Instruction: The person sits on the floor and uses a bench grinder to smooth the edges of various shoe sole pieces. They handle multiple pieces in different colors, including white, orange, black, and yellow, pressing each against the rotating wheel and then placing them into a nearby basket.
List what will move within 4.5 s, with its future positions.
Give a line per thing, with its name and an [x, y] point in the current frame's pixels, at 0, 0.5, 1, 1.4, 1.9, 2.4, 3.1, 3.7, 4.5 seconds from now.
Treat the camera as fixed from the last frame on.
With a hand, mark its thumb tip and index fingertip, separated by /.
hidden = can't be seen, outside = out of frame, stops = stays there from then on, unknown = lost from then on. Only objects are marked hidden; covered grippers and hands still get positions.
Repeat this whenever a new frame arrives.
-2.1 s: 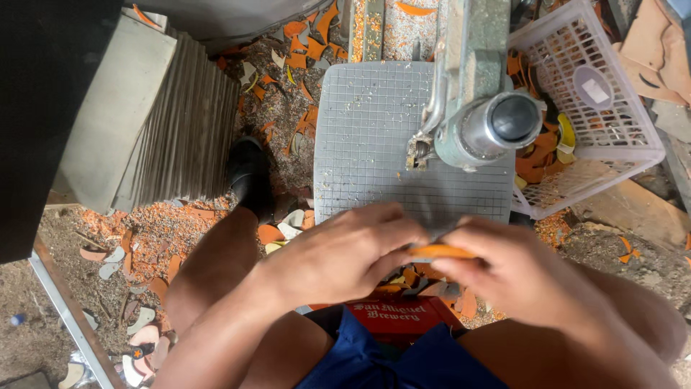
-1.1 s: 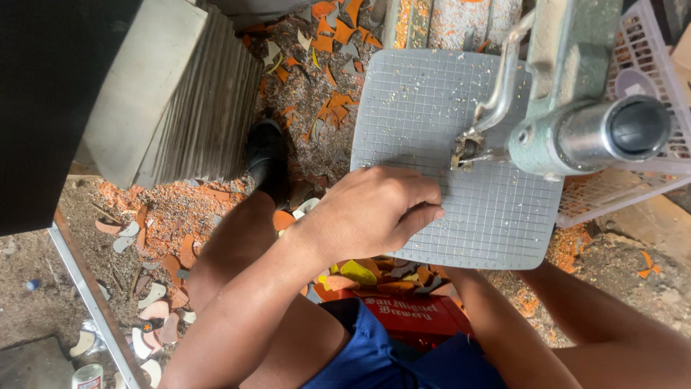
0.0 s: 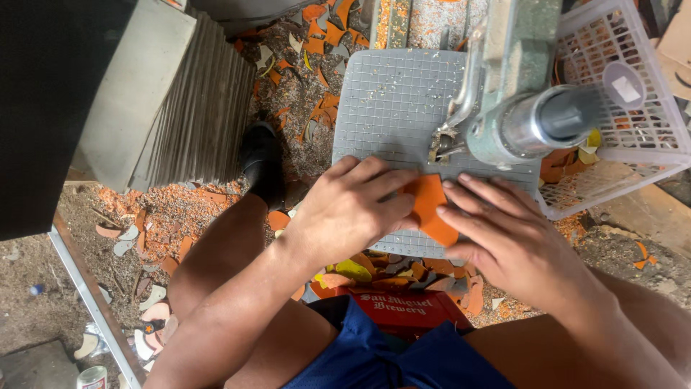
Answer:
orange sole piece: [432, 209] [438, 199] [439, 195] [438, 194] [439, 191] [435, 186] [432, 180] [430, 173] [424, 156]
left hand: [409, 228]/[398, 205] [420, 216]/[408, 199] [420, 215]/[408, 198] [421, 212]/[407, 195] [419, 205]/[404, 189] [413, 195]/[401, 178] [408, 181]/[399, 161] [410, 171]/[399, 150] [407, 157]/[402, 131]
right hand: [449, 257]/[445, 210] [459, 241]/[451, 197] [461, 234]/[453, 195] [461, 230]/[452, 194] [467, 226]/[452, 189] [467, 217]/[453, 176] [444, 214]/[461, 179] [433, 211]/[461, 172] [424, 204]/[461, 172]

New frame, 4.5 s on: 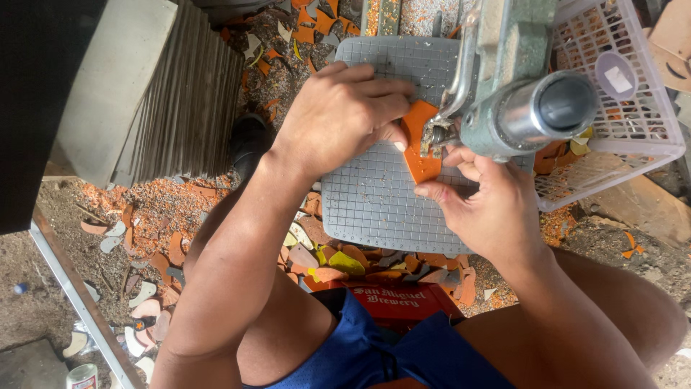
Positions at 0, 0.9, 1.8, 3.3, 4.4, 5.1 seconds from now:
orange sole piece: [418, 144] [417, 130] [422, 117] [448, 64] [605, 129] hidden
left hand: [401, 145]/[396, 118] [417, 181]/[399, 146] [413, 170]/[404, 132] [404, 98]/[428, 77] [399, 188]/[376, 191] [374, 167]/[356, 164]
right hand: [418, 192]/[455, 159] [450, 178]/[464, 159] [452, 175]/[459, 157] [463, 149]/[460, 120] [581, 203]/[584, 195] [409, 227]/[415, 221]

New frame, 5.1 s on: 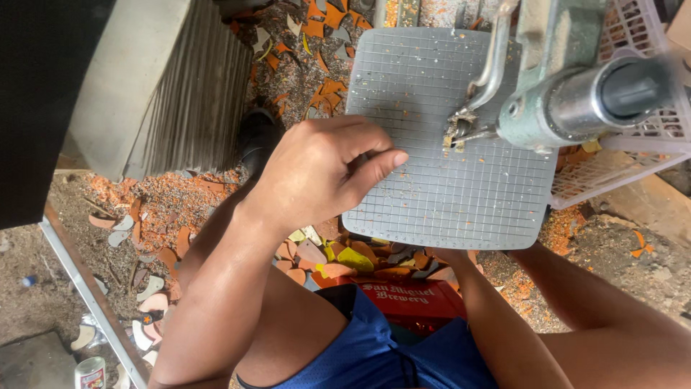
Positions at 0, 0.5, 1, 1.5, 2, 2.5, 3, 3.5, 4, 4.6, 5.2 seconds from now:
black curved sole piece: hidden [431, 303] [454, 204] [455, 184] [453, 180] [452, 178] [448, 172] [445, 167] [442, 163] [440, 156] [439, 151]
left hand: [403, 162]/[383, 159] [402, 155]/[393, 142] [415, 222]/[420, 178] [428, 196]/[424, 174] [430, 193]/[424, 170] [427, 185]/[423, 166] [423, 173]/[421, 152] [420, 164]/[419, 143] [420, 155]/[419, 134] [419, 143]/[417, 121] [455, 197]/[420, 153]
right hand: [421, 224]/[427, 217] [453, 301]/[445, 279] [485, 242]/[483, 211] [487, 227]/[476, 200] [485, 219]/[477, 195] [479, 215]/[473, 193] [466, 210]/[465, 186] [460, 205]/[463, 183] [454, 200]/[460, 177] [451, 194]/[457, 171] [464, 191]/[484, 110]

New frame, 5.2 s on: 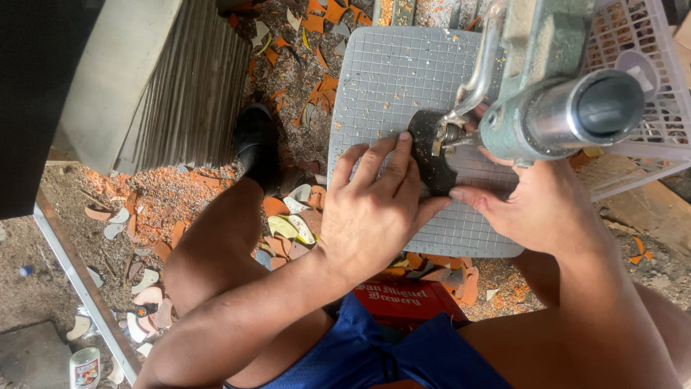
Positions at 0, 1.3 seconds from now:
black curved sole piece: [429, 155] [435, 126]
left hand: [443, 202]/[410, 157] [423, 183]/[409, 135]
right hand: [454, 196]/[475, 114] [443, 173]/[475, 112]

